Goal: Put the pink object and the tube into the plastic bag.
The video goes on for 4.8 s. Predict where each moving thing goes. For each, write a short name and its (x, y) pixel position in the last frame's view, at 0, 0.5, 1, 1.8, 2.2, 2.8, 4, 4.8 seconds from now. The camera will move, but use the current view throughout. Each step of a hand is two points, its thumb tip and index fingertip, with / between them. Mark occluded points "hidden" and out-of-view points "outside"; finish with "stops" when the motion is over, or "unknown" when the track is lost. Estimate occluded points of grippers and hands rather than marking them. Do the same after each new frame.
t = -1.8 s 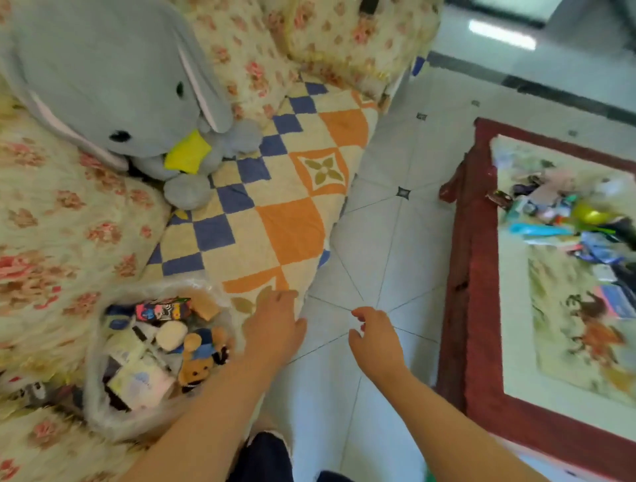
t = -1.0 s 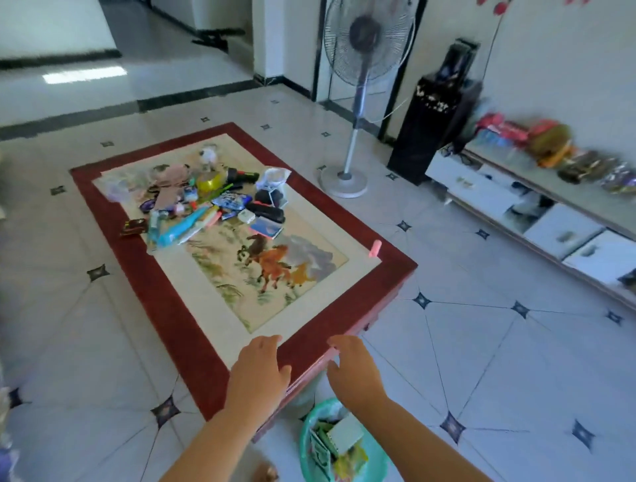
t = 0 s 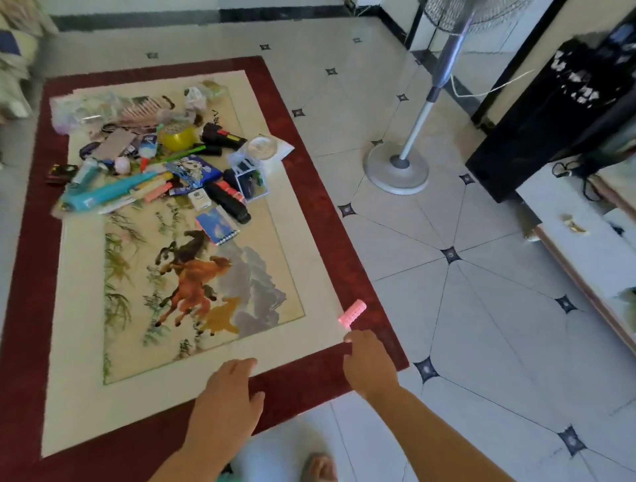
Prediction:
pink hair roller: (352, 313) (349, 317) (299, 366) outside outside outside (78, 217) (12, 201)
teal tube with white label: (79, 182) (79, 182) (79, 182) (79, 182) (79, 182) (79, 182) (76, 171) outside
left hand: (266, 381)/(259, 344) (293, 359)/(283, 330) (232, 416)/(216, 382) outside outside outside (65, 178)/(74, 176) outside
right hand: (348, 350)/(343, 333) (358, 322)/(343, 306) (298, 366)/(292, 352) outside outside outside (69, 216)/(81, 209) outside/(16, 202)

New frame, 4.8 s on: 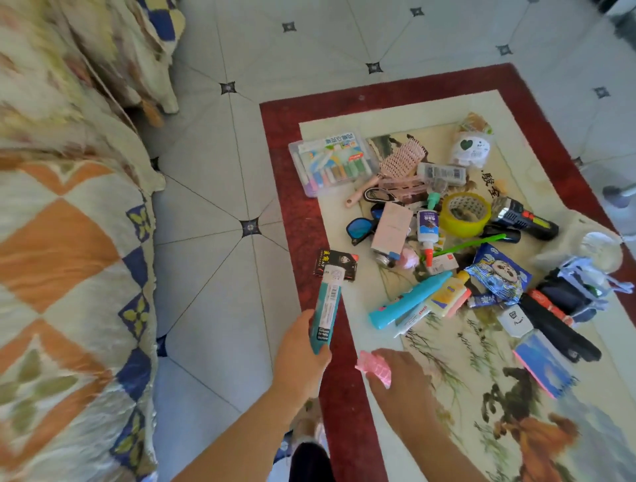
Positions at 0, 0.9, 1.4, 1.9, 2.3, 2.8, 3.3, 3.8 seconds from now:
pink hair roller: (375, 367) outside outside outside outside outside stops
teal tube with white label: (326, 308) outside outside outside outside outside stops
right hand: (366, 370)/(368, 361) outside outside outside outside outside outside outside

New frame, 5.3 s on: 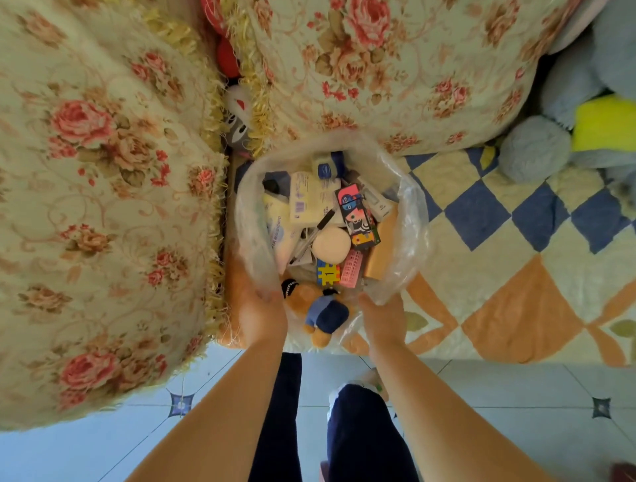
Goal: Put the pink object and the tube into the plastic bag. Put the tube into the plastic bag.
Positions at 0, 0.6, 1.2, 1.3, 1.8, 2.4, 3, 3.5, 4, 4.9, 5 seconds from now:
clear plastic bag: (331, 238) (330, 242) (320, 246) (318, 247) (342, 236) stops
left hand: (274, 285)/(247, 275) (254, 312)/(239, 282) (319, 349)/(306, 308) (358, 360)/(350, 320) outside outside outside outside outside outside outside
right hand: (358, 290)/(384, 289) (395, 314)/(390, 308) (458, 370)/(455, 342) (491, 392)/(483, 362) outside outside outside outside outside outside outside

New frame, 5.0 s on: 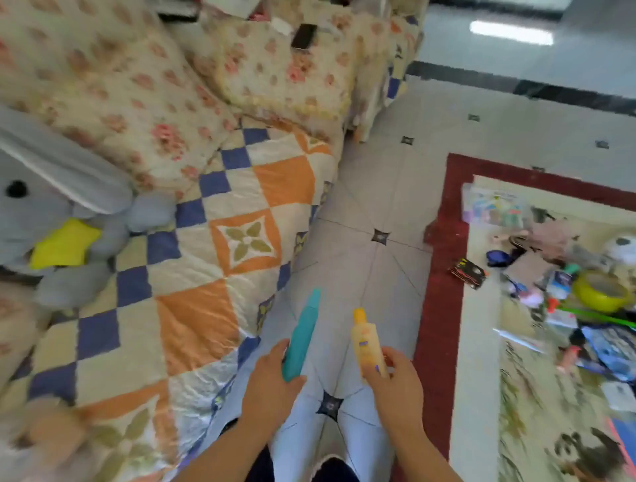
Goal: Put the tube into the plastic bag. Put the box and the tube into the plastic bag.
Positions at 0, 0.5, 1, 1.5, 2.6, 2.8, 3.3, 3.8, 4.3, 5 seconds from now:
turquoise bottle: (301, 337) outside outside outside hidden hidden hidden hidden hidden hidden
yellow bottle: (368, 345) (7, 464) outside outside hidden hidden hidden hidden hidden hidden
small black box: (468, 272) (468, 272) (468, 272) (468, 272) (468, 272) (468, 272) (468, 272) (468, 272) (469, 284) (343, 343)
small white tube: (519, 340) (519, 340) (519, 340) (519, 340) (519, 340) (519, 340) (519, 340) (519, 340) (505, 347) (428, 375)
left hand: (304, 376)/(293, 341) outside outside outside (217, 400)/(226, 372) (347, 389)/(352, 355) (500, 350)/(505, 327) (484, 281)/(485, 266) (468, 286)/(474, 269) (352, 364)/(339, 335)
right hand: (365, 362)/(367, 359) outside outside outside (277, 421)/(287, 394) (431, 441)/(431, 418) (567, 430)/(569, 412) (532, 341)/(530, 330) (517, 348)/(517, 343) (437, 380)/(440, 369)

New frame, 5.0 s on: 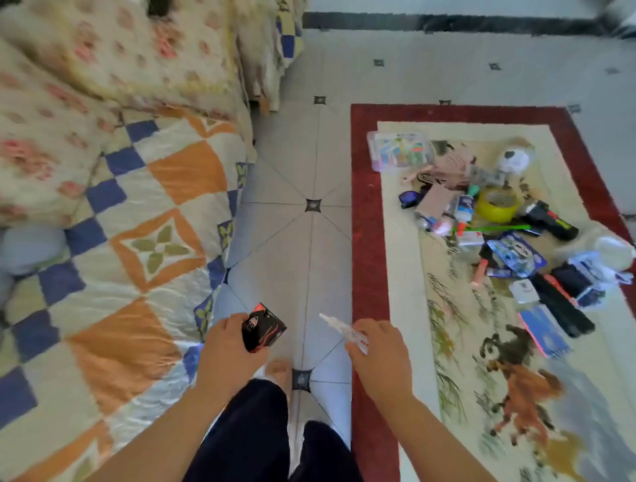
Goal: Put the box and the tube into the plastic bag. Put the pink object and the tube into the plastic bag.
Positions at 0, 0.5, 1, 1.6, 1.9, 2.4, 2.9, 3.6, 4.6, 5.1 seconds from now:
small black box: (262, 328) outside outside outside stops
small white tube: (346, 332) outside outside outside outside stops
flat pale pink box: (434, 202) (434, 202) (434, 202) (434, 202) (434, 202) (434, 202) (434, 202) (434, 202) (446, 202) (396, 238)
slim coral tube: (479, 273) (479, 273) (479, 273) (479, 273) (479, 273) (479, 273) (479, 273) (479, 273) (474, 273) (436, 279)
left hand: (267, 347)/(252, 322) outside outside outside outside outside (256, 363)/(260, 329) (445, 230)/(446, 217) (447, 216)/(443, 195) (400, 257)/(390, 240)
right hand: (349, 336)/(351, 324) outside outside outside outside outside (326, 381)/(335, 356) (479, 281)/(483, 276) (470, 279)/(470, 277) (435, 288)/(434, 281)

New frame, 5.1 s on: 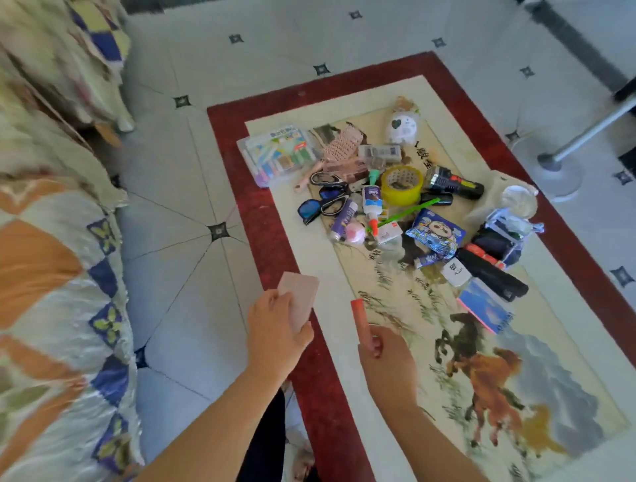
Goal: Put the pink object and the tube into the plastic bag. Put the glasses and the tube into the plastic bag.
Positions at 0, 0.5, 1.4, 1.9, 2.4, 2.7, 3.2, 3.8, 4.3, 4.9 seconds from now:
flat pale pink box: (296, 298) outside hidden outside hidden hidden hidden hidden hidden hidden
slim coral tube: (362, 324) outside outside outside outside hidden hidden hidden hidden hidden
left hand: (310, 320)/(293, 297) outside outside outside outside outside outside (271, 415)/(270, 363) (316, 221)/(317, 205) (320, 214)/(315, 195)
right hand: (364, 340)/(360, 333) outside outside outside outside outside outside (368, 422)/(360, 390) (359, 260)/(359, 252) (337, 215)/(362, 201)

